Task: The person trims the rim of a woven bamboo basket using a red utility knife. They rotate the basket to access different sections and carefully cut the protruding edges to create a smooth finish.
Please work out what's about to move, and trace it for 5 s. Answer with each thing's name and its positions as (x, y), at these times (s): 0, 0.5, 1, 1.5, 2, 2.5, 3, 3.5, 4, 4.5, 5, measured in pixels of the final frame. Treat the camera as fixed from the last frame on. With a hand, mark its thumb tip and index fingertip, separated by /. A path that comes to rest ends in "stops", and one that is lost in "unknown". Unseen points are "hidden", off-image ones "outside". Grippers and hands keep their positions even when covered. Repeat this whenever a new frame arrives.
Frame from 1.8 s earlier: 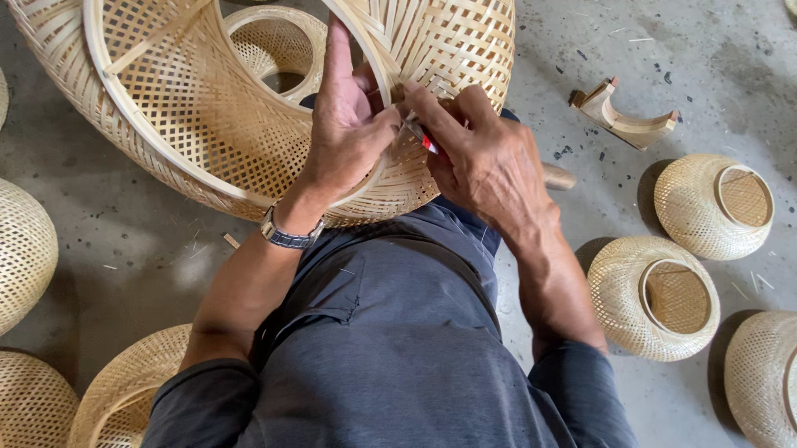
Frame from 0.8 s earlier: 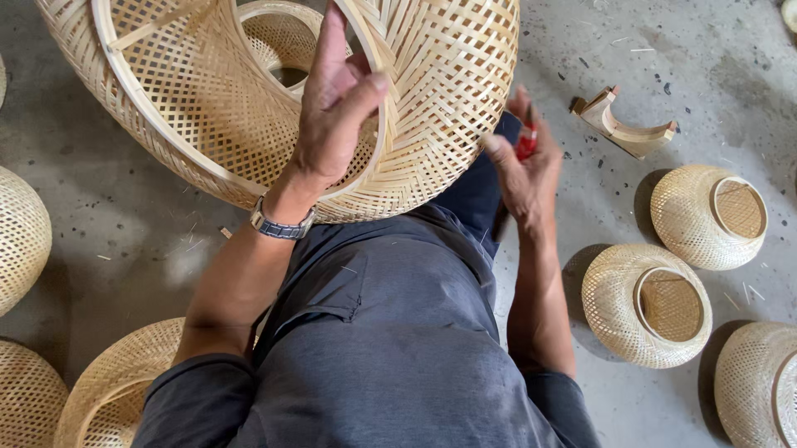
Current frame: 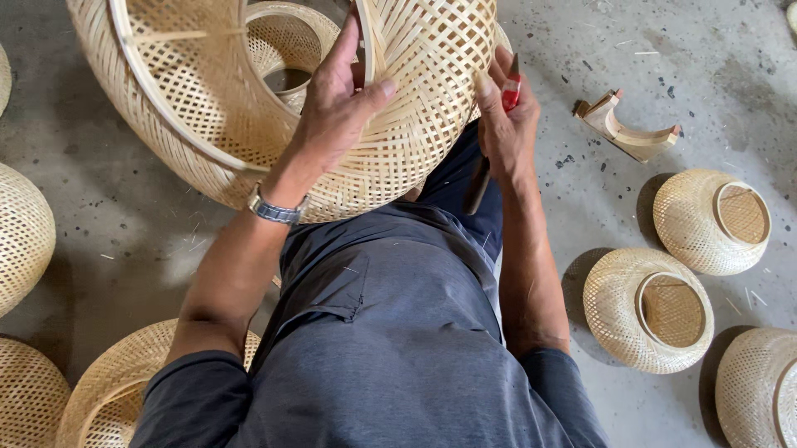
large woven bamboo basket: (286, 81) (263, 93) (264, 102) (254, 102) (265, 90) (254, 89) (245, 98) (243, 102) (266, 89) (318, 95) (323, 97)
red utility knife with long dark handle: (504, 112) (490, 131) (471, 139) (509, 155) (489, 159) (491, 131) (464, 114) (460, 106) hidden hidden hidden
left hand: (401, 81)/outside (403, 122)/(362, 53) (408, 137)/(374, 66) (396, 127)/(359, 49) (388, 61)/outside (353, 50)/outside (403, 89)/(334, 5) (416, 103)/(353, 28) (411, 100)/(347, 22) (415, 102)/(350, 26) (421, 104)/(358, 21)
right hand: (483, 83)/(493, 41) (458, 99)/(474, 86) (461, 106)/(470, 92) (481, 123)/(499, 109) (441, 159)/(497, 92) (443, 128)/(494, 58) (460, 118)/(476, 69) (435, 101)/(481, 39) (446, 96)/(464, 42) (468, 88)/(506, 34) (482, 104)/(512, 50)

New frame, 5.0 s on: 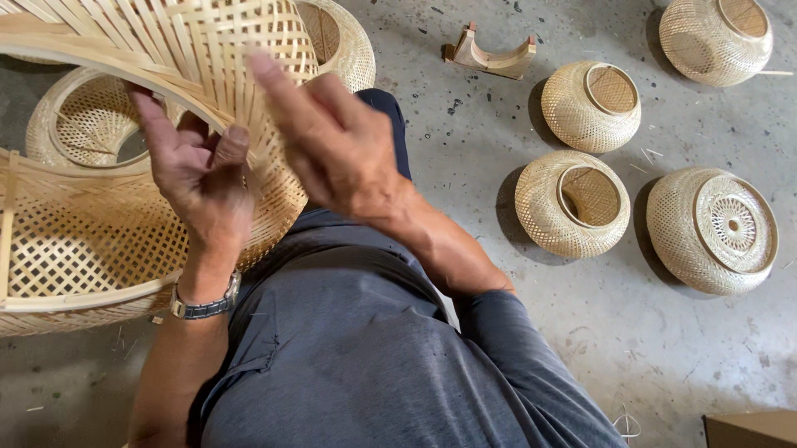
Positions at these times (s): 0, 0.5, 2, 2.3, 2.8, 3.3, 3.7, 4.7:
large woven bamboo basket: (137, 168) (68, 167) (99, 184) (100, 188) (98, 184) (78, 188) (86, 184) (88, 183)
red utility knife with long dark handle: hidden (378, 162) (334, 133) (333, 128) (334, 121) (369, 148) (351, 152) (342, 165)
left hand: (251, 135)/(136, 81) (176, 111)/(103, 45) (240, 147)/(212, 110) (241, 147)/(216, 118) (245, 147)/(220, 115) (163, 94)/(149, 63) (102, 98)/(123, 63) (81, 112)/(112, 81)
right hand: (290, 115)/(264, 61) (353, 130)/(351, 147) (280, 129)/(275, 86) (276, 130)/(275, 87) (270, 130)/(279, 91) (323, 152)/(343, 98) (302, 174)/(323, 89) (293, 193)/(312, 104)

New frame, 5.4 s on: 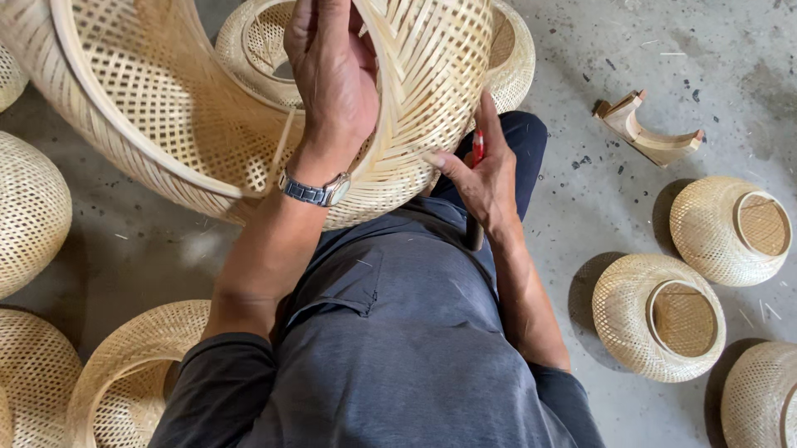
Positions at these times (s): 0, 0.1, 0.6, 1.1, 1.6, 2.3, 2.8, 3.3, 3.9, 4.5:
large woven bamboo basket: (255, 93) (256, 97) (261, 103) (274, 112) (292, 111) (315, 103) (295, 101) (245, 104) (253, 101) (242, 100)
red utility knife with long dark handle: (477, 156) (482, 154) (479, 148) (478, 143) (480, 139) (510, 140) (515, 164) (493, 173) (490, 170) (485, 170)
left hand: outside (333, 3)/outside (374, 52)/(377, 10) (382, 70)/(387, 24) (388, 87)/(395, 32) (408, 72)/(413, 24) (409, 80)/(398, 18) (367, 44)/(361, 17) (377, 99)/(324, 8) (375, 91)/(318, 0)
right hand: (430, 161)/(487, 90) (428, 158)/(489, 84) (425, 147)/(470, 85) (427, 140)/(467, 83) (434, 129)/(473, 82) (462, 126)/(514, 64) (508, 129)/(502, 119) (501, 142)/(487, 139) (492, 142)/(479, 139) (483, 144)/(470, 144)

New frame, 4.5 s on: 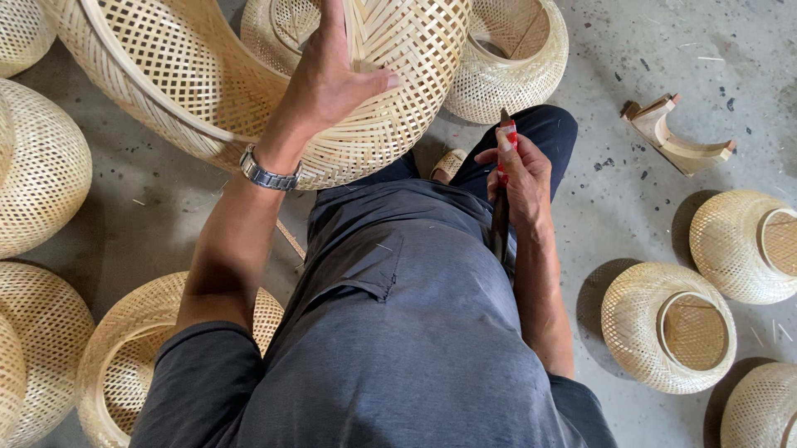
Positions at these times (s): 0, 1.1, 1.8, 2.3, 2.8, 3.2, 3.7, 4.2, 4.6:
large woven bamboo basket: (261, 75) (247, 76) (269, 78) (281, 72) (282, 71) (314, 64) (309, 69) (310, 72) (338, 81)
red utility knife with long dark handle: (504, 164) (467, 118) (492, 113) (506, 115) (507, 119) (507, 126) (508, 128) (510, 131) (539, 107)
left hand: (397, 74)/outside (398, 62)/outside outside outside/(422, 1) outside outside outside outside outside
right hand: (504, 137)/(490, 137) (418, 124)/(473, 53) (468, 86)/(471, 80) (458, 101)/(495, 56) (483, 98)/(502, 73) (472, 109)/(499, 78) (469, 117)/(496, 80) (470, 120)/(498, 83) (501, 100)/(539, 60)

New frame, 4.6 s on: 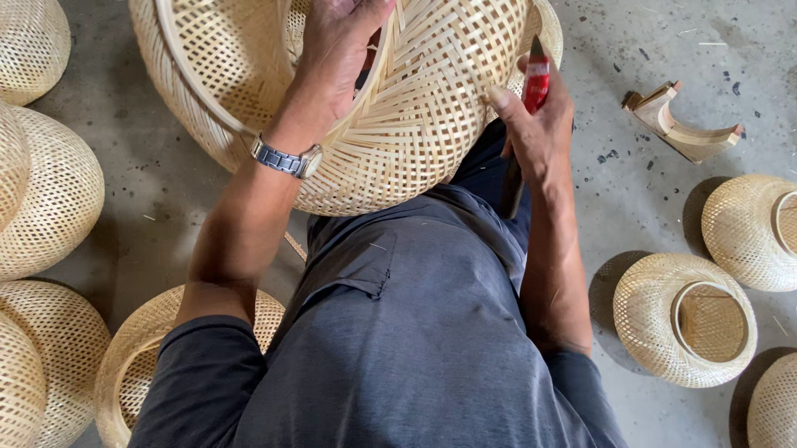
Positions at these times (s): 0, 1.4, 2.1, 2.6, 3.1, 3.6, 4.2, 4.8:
large woven bamboo basket: (330, 87) (355, 96) (352, 84) (354, 77) (354, 77) (351, 75) (346, 75) (344, 74)
red utility knife with long dark handle: (532, 102) (523, 130) (550, 171) (526, 159) (518, 171) (522, 150) (514, 170) (544, 125)
right hand: (493, 96)/(530, 55) (473, 136)/(526, 69) (578, 145)/(566, 109) (522, 162)/(540, 124) (502, 174)/(534, 134) (506, 160)/(538, 117) (488, 176)/(513, 139) (513, 118)/(518, 58)

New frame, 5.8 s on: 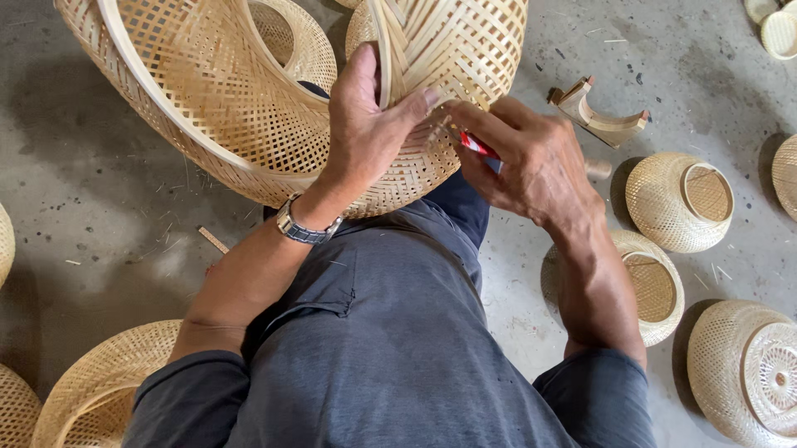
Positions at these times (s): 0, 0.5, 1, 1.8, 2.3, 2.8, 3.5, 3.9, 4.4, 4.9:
large woven bamboo basket: (293, 87) (296, 87) (297, 87) (294, 82) (306, 84) (303, 77) (280, 57) (276, 52) (263, 49) (258, 64)
red utility knife with long dark handle: (483, 148) (486, 125) (480, 121) (590, 73) (520, 163) (501, 157) (481, 125) (481, 96) (480, 106) (474, 105)
left hand: (431, 91)/(415, 59) (432, 92)/(421, 55) (428, 93)/(422, 60) (423, 85)/(418, 63) (425, 68)/(419, 52) (417, 52)/(410, 35) outside outside outside (363, 21)/outside
right hand: (461, 142)/(454, 105) (466, 137)/(466, 70) (461, 129)/(448, 82) (565, 61)/(572, 71) (501, 137)/(502, 128) (473, 136)/(492, 108) (439, 112)/(478, 57) (451, 70)/(478, 31) (442, 84)/(471, 32) (435, 86)/(473, 38)

